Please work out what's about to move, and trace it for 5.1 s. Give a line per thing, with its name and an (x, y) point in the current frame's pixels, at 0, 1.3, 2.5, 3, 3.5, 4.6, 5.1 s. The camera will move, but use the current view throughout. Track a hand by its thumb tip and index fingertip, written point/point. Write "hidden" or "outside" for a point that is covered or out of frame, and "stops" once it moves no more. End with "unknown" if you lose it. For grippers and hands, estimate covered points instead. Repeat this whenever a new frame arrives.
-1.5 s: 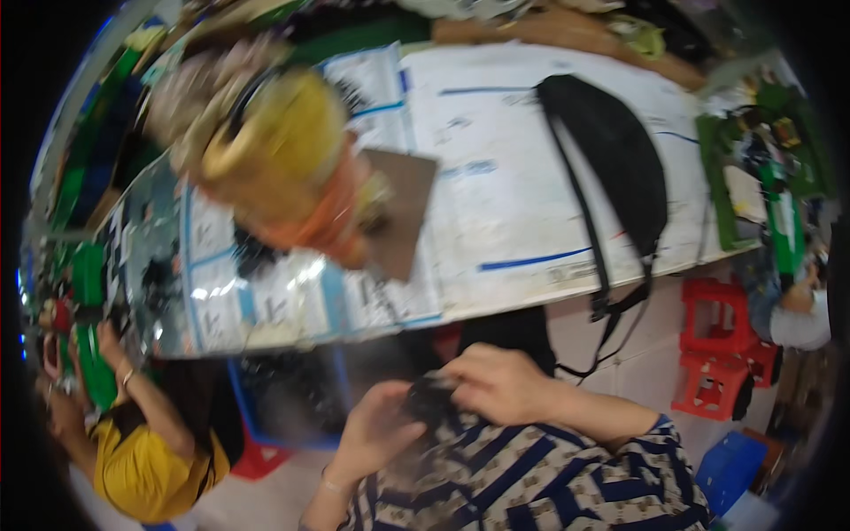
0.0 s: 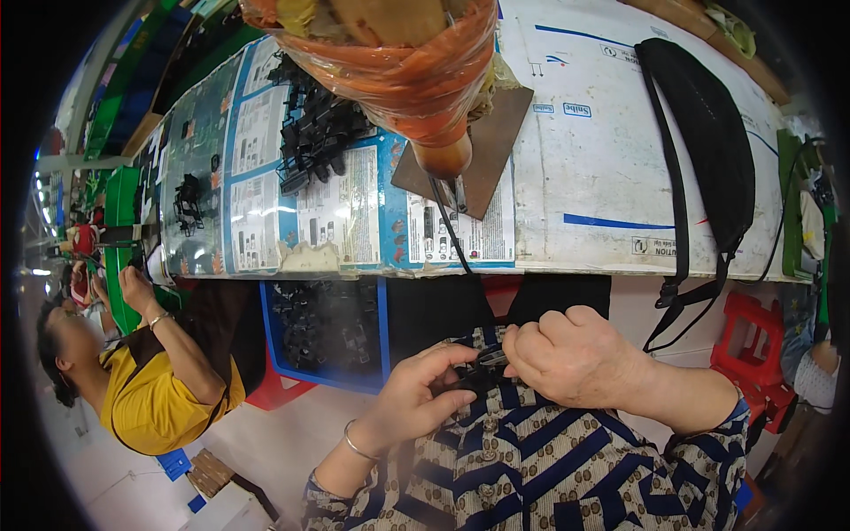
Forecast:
orange-handled thread snips: (497, 354) (503, 355) (505, 358) (515, 354) (507, 358) stops
left hand: (469, 397)/(474, 357) (470, 393)/(487, 354) (471, 402)/(487, 363) stops
right hand: (521, 365)/(524, 337) (532, 361)/(526, 335) (529, 366)/(528, 343) (535, 363)/(540, 342) (528, 370)/(537, 349) stops

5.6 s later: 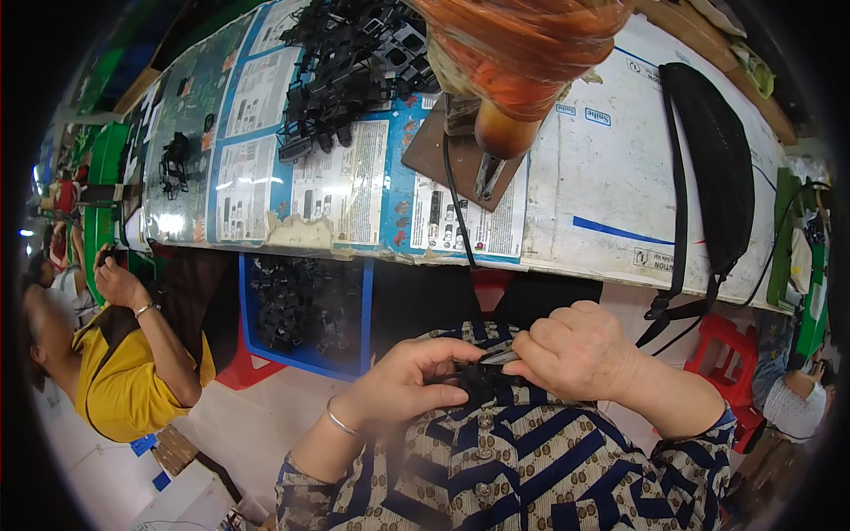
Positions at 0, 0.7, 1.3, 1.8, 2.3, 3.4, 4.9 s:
orange-handled thread snips: (506, 352) (544, 293) (545, 237) (543, 224) (552, 230) hidden (545, 260)
black plastic molded part: (479, 381) (491, 309) (492, 253) (485, 254) (488, 259) (488, 254) (478, 277)
left hand: (466, 395)/(483, 356) (480, 339)/(483, 291) (489, 272)/(483, 233) (498, 253)/(493, 224) (493, 249)/(495, 229) (494, 245)/(501, 229) (474, 300)/(475, 259)
right hand: (520, 367)/(534, 352) (513, 316)/(505, 287) (513, 254)/(503, 235) (515, 232)/(505, 213) (515, 225)/(507, 204) (519, 224)/(508, 199) (523, 276)/(504, 261)

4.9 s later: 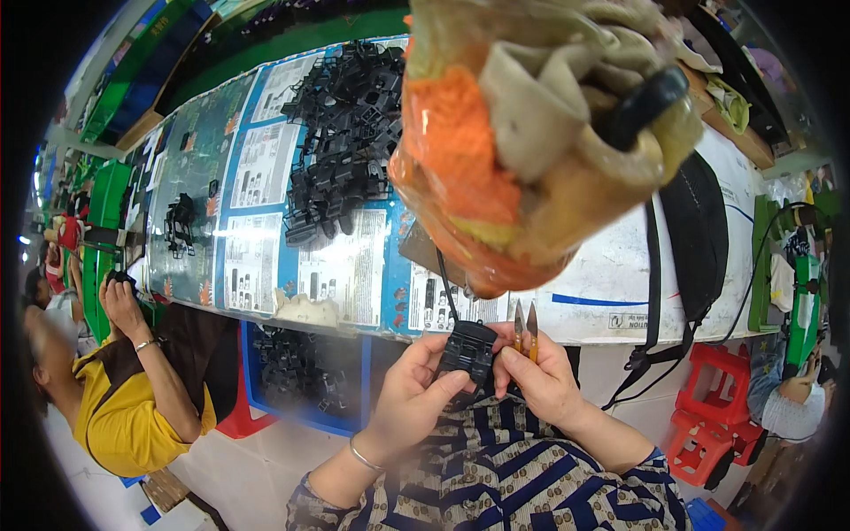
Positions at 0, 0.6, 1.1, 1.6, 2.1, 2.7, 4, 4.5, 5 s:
orange-handled thread snips: (526, 336) (510, 369) (506, 378) (491, 366) (481, 378) (482, 376) (492, 377) stops
black plastic molded part: (467, 354) (461, 383) (462, 391) (435, 377) (435, 380) (437, 377) (447, 381) stops
left hand: (465, 375)/(465, 338) (451, 398)/(457, 367) (460, 407)/(460, 370) (440, 396)/(431, 363) (442, 402)/(423, 370) (445, 402)/(424, 368) (452, 403)/(434, 368) (455, 401)/(443, 368) (456, 399)/(445, 365)
right hand: (507, 352)/(490, 338) (483, 390)/(486, 384) (484, 400)/(489, 392) (499, 382)/(499, 366) (489, 394)/(505, 378) (490, 389)/(509, 380) (500, 393)/(513, 377) (505, 392)/(517, 371) (503, 388)/(520, 376)

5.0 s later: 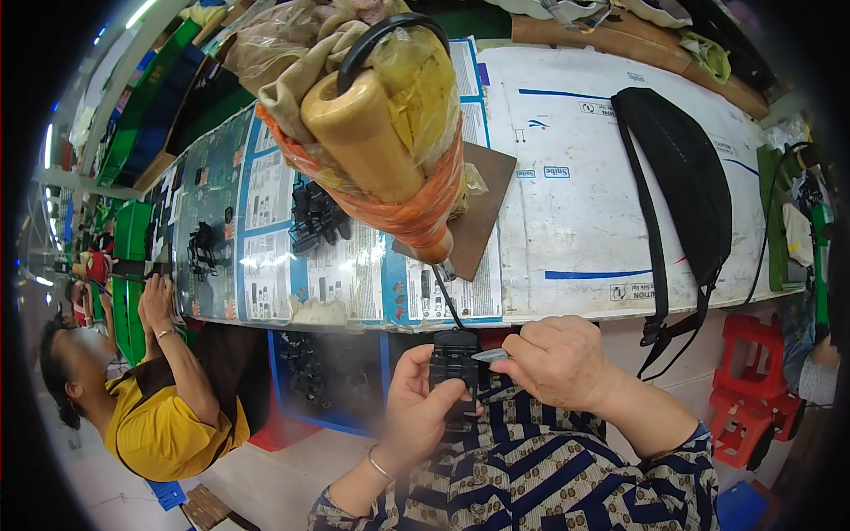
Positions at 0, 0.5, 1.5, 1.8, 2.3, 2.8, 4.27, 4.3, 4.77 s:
orange-handled thread snips: (497, 354) (502, 353) (498, 357) (499, 357) (509, 343) (498, 318) (491, 274) stops
black plastic molded part: (454, 364) (454, 364) (459, 366) (457, 365) (452, 363) (445, 339) (441, 309) stops
left hand: (459, 382)/(447, 351) (459, 384)/(444, 350) (464, 386)/(448, 352) (462, 386)/(449, 353) (457, 382)/(438, 349) (456, 360)/(439, 327) (452, 310)/(439, 282) stops
right hand: (504, 368)/(519, 354) (505, 361)/(521, 357) (507, 370)/(516, 349) (508, 368)/(524, 356) (512, 358)/(523, 347) (476, 346)/(467, 332) (469, 297)/(460, 287) stops

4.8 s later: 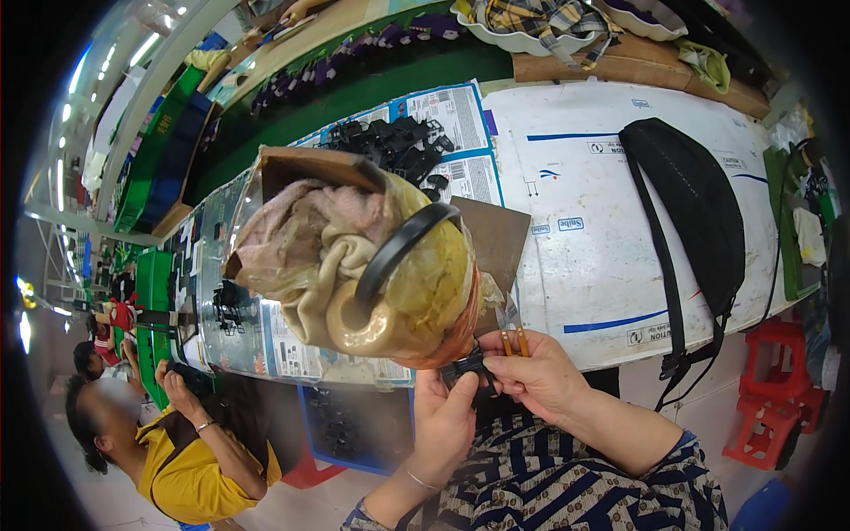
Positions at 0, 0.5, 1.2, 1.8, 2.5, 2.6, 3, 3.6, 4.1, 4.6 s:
orange-handled thread snips: (513, 333) (514, 333) (509, 337) (528, 361) (536, 382) (534, 386) (532, 398) (520, 405) (517, 405) (513, 411)
black plastic molded part: (466, 372) (466, 371) (463, 375) (453, 394) (329, 426) (345, 431) hidden hidden hidden hidden
black plastic molded part: hidden hidden hidden (333, 303) (333, 303) (333, 303) (333, 303) (333, 303) (320, 300) (309, 353)
right hand: (491, 360)/(484, 346) (492, 360)/(483, 346) (488, 366)/(481, 351) (506, 389)/(498, 374) (520, 406)/(513, 395) (519, 409)/(512, 399) (520, 420)/(512, 411) (509, 429)/(501, 423) (508, 427)/(500, 422) (502, 434)/(494, 427)

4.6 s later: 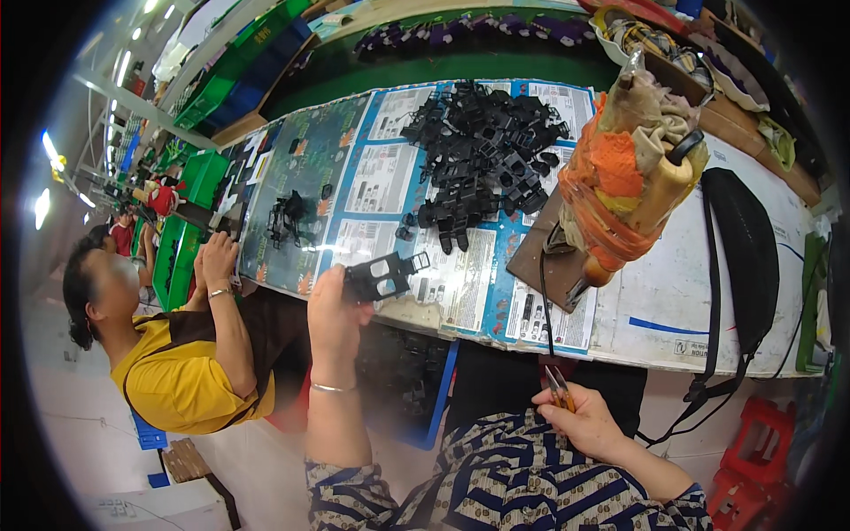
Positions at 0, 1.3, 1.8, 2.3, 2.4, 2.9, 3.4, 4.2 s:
orange-handled thread snips: (560, 390) (562, 402) (563, 407) (571, 404) (575, 400) (563, 399) (563, 400) (573, 407)
black plastic molded part: (380, 277) (524, 399) (526, 407) (534, 402) (532, 399) (525, 408) stops
left hand: (336, 266)/(357, 268) (509, 399)/(521, 387) (510, 403)/(526, 392) (519, 406)/(531, 388) (517, 401)/(533, 384) (515, 409)/(536, 388) (527, 419)/(537, 391) (538, 420)/(534, 389)
right hand: (544, 411)/(537, 404) (538, 422)/(541, 407) (538, 430)/(544, 419) (548, 427)/(550, 413) (554, 422)/(551, 408) (546, 413)/(543, 412) (548, 414)/(546, 415) (578, 415)/(590, 396)

